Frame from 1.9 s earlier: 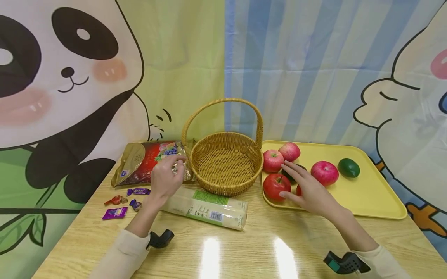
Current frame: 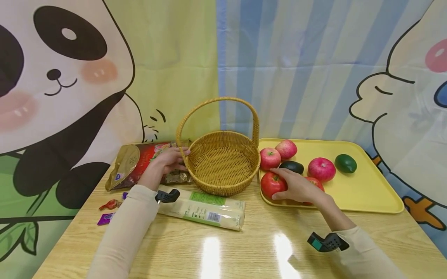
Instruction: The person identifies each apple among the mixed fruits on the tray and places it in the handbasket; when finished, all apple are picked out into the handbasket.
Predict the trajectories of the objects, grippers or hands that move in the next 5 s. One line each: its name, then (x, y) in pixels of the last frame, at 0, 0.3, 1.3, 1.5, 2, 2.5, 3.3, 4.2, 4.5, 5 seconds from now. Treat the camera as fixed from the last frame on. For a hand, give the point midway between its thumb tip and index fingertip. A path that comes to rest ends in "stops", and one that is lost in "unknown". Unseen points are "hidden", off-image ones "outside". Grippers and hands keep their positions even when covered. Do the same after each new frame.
red apple: (273, 185) (273, 185) (274, 183) (274, 180) (265, 173) (243, 168) (224, 170) (211, 173) stops
right hand: (270, 183) (270, 184) (271, 183) (271, 180) (261, 173) (240, 168) (219, 169) (207, 172) stops

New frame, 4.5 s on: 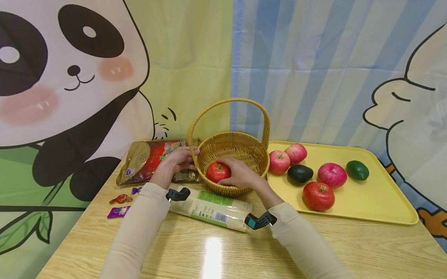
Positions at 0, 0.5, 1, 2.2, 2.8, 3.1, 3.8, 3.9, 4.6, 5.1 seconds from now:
right hand: (215, 172) (215, 172) (215, 172) (216, 168) (238, 164) (263, 156) (281, 156) (280, 156) (275, 160) (275, 160)

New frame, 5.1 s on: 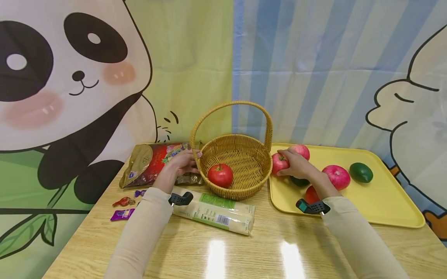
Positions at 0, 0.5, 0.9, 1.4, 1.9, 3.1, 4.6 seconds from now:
pale pink apple: (281, 164) (281, 164) (284, 157) (279, 152) (263, 157) (247, 171) (244, 176)
right hand: (277, 162) (277, 161) (282, 155) (276, 150) (260, 156) (243, 170) (240, 175)

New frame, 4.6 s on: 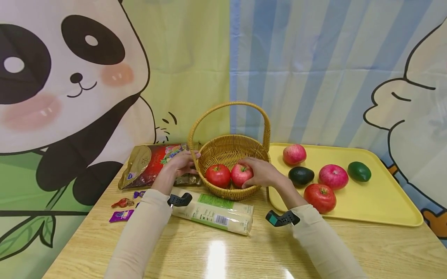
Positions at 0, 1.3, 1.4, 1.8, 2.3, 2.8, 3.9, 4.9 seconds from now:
red apple: (320, 198) (320, 198) (320, 198) (320, 198) (320, 198) (320, 198) (319, 197) (285, 171)
right hand: (238, 175) (237, 172) (238, 171) (246, 171) (291, 179) (318, 196) (318, 198) (284, 172)

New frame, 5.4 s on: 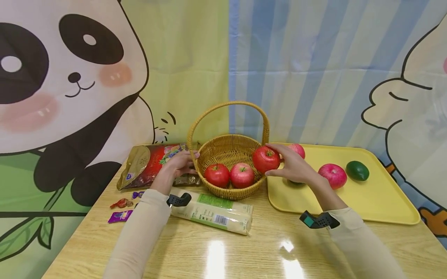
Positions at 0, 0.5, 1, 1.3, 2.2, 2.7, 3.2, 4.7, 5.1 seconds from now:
red apple: (266, 160) (255, 153) (234, 147) (226, 148) (221, 152) (220, 155) (219, 155) stops
right hand: (264, 160) (252, 153) (232, 146) (223, 148) (218, 151) (219, 154) stops

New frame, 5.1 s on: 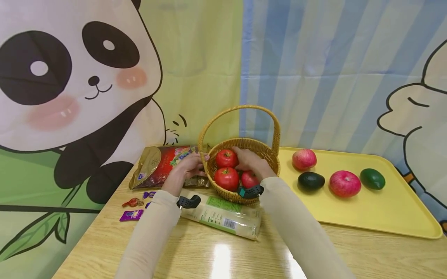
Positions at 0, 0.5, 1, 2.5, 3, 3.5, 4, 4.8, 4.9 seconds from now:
deep pink apple: (345, 184) (345, 184) (345, 184) (343, 183) (344, 183) (343, 176) (333, 168) (296, 157) (292, 156)
right hand: (230, 158) (243, 157) (279, 166) (343, 182) (343, 182) (342, 176) (330, 168) (295, 157) (290, 157)

